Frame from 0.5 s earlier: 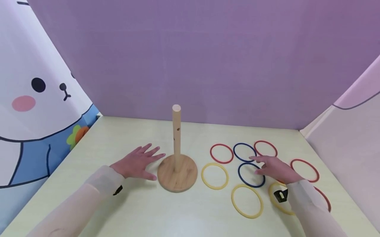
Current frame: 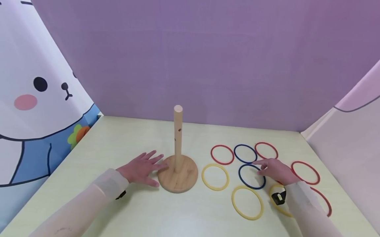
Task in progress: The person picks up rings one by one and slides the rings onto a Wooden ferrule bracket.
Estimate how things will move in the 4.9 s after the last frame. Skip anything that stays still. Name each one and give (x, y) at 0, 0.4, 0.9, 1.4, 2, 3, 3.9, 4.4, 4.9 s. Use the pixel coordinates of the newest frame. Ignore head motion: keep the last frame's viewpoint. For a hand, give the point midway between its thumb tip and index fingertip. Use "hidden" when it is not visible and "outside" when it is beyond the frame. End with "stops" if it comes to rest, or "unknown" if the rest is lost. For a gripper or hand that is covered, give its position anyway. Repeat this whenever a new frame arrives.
blue ring: (252, 176) (252, 176) (252, 176) (252, 176) (252, 177) (252, 177) (247, 170) (245, 163) (239, 145)
right hand: (254, 169) (255, 170) (256, 170) (257, 171) (258, 172) (257, 172) (255, 166) (255, 158) (249, 142)

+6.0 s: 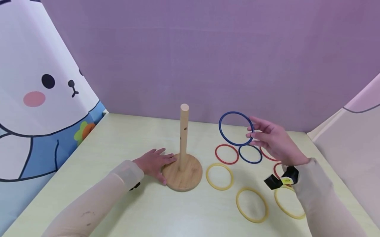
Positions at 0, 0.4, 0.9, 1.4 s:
blue ring: (236, 128) (232, 115) (218, 106) (200, 105)
right hand: (247, 125) (244, 112) (232, 103) (214, 102)

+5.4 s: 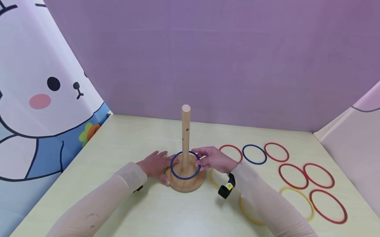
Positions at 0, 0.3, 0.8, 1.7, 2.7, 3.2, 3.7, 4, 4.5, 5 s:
blue ring: (185, 165) (186, 168) (186, 172) stops
right hand: (194, 158) (193, 161) (192, 165) (193, 166) (198, 165) (209, 164) (226, 166) (229, 169) stops

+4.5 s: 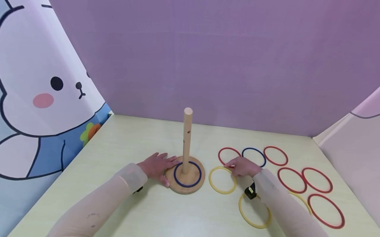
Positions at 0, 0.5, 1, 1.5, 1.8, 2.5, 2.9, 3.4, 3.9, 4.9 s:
yellow ring: (223, 180) (223, 180) (223, 181) (224, 182) (225, 182) (225, 179) (225, 172) (222, 149) (223, 130) (220, 106)
right hand: (228, 173) (227, 173) (226, 173) (226, 174) (228, 173) (228, 169) (230, 162) (233, 144) (235, 125) (235, 104)

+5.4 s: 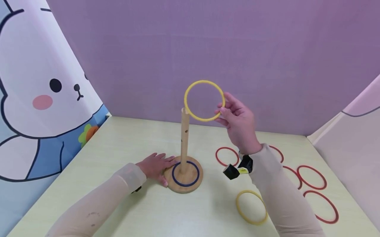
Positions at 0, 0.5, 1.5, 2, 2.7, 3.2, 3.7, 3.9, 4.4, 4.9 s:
yellow ring: (204, 101) (189, 112) (184, 128) (183, 137) (184, 151) (185, 158) (185, 164) (185, 165) (186, 169) (186, 170)
right hand: (221, 100) (206, 108) (198, 123) (197, 131) (196, 146) (196, 153) (195, 158) (195, 159) (195, 163) (195, 164)

